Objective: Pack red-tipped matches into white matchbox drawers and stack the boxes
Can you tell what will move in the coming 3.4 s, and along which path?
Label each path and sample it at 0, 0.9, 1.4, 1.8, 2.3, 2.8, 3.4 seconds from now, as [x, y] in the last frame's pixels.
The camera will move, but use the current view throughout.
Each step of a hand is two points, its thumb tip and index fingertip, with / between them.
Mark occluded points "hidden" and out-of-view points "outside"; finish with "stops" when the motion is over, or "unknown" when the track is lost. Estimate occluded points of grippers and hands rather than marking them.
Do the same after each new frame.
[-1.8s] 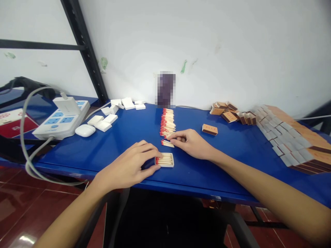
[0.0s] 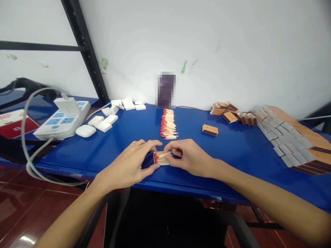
orange matchbox sleeve: [210, 130] [210, 130] [210, 130] [209, 129] [177, 158] [172, 160] [188, 171]
left hand: [158, 164]/[162, 148] [159, 166]/[168, 153] [159, 167]/[165, 162] [158, 163]/[160, 154] [157, 161]/[164, 147] [160, 172]/[166, 154] [162, 186]/[166, 152]
right hand: [166, 157]/[167, 159] [166, 156]/[168, 159] [166, 158]/[168, 159] [200, 132]/[199, 122] [178, 165]/[169, 150] [173, 170]/[168, 156] [190, 179]/[179, 171]

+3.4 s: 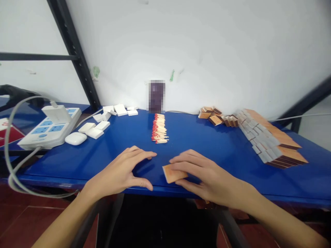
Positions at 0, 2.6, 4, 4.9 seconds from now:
orange matchbox sleeve: [175, 172] hidden [287, 149] [287, 149]
white matchbox drawer: [102, 126] [145, 149] [156, 163] [158, 167]
orange matchbox sleeve: hidden [198, 116] [198, 135] [198, 135]
left hand: [154, 190]/[158, 156] [137, 163]/[143, 157] [153, 165]/[158, 157] [155, 175]/[158, 155]
right hand: [180, 181]/[169, 173] [198, 108]/[199, 112] [165, 145]/[165, 146] [166, 148]/[166, 148]

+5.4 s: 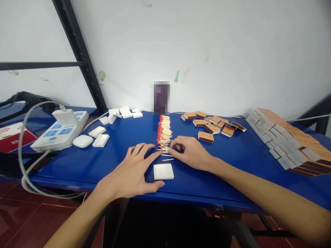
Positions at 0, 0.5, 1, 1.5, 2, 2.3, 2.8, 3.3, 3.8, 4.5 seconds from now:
right hand: [169, 149]/[172, 152] [172, 149]/[171, 152] [172, 147]/[172, 150] [172, 143]/[172, 146] [170, 146]/[171, 148] [170, 147]/[171, 151] [171, 146]/[167, 148] [171, 148]/[166, 149] [170, 147]/[165, 145] [175, 143]/[171, 144]

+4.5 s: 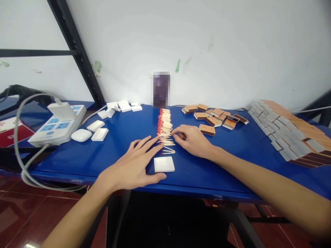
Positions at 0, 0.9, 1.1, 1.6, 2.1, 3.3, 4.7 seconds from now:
bunch of red-tipped matches: [168, 146] [167, 150] [166, 152] [166, 153] [168, 151] stops
left hand: [165, 177]/[164, 146] [162, 173]/[162, 156] [162, 173]/[161, 160] [163, 174]/[163, 162] [163, 174]/[164, 160] [162, 173]/[164, 159] [162, 174]/[165, 154]
right hand: [175, 136]/[171, 137] [173, 148]/[174, 149] [172, 155]/[175, 154] [173, 154]/[173, 156] [173, 148]/[174, 150] [171, 146]/[171, 148] [171, 145]/[168, 147]

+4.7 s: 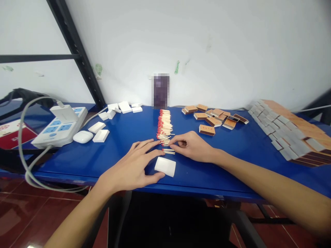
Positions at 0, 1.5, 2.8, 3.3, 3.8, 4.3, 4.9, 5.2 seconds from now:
left hand: [162, 174]/[165, 154] [163, 174]/[161, 161] [163, 171]/[156, 161] [163, 171]/[156, 163] [163, 172]/[157, 162] stops
right hand: [171, 146]/[169, 148] [172, 143]/[170, 145] [173, 144]/[174, 147] [173, 142]/[171, 144] [173, 143]/[170, 145] [173, 144]/[166, 144] [165, 143]/[166, 145] [165, 142]/[166, 144]

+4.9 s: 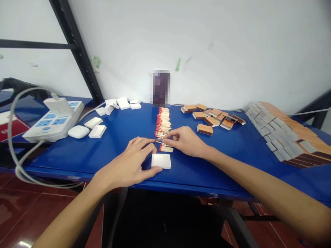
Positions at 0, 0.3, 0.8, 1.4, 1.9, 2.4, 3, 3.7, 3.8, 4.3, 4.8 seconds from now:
bunch of red-tipped matches: [167, 148] [167, 148] [167, 148] [167, 147] [166, 147] [166, 148] [168, 149] [168, 148] [168, 148] [169, 148] [161, 162]
right hand: [163, 141]/[163, 143] [163, 140]/[164, 142] [166, 140]/[167, 145] [169, 143]/[166, 145] [168, 149]/[168, 148] [167, 150]/[167, 151] [169, 153]/[171, 152] [171, 150]/[172, 151] [170, 150]/[171, 151] [173, 151]/[173, 151] [163, 162]/[165, 161]

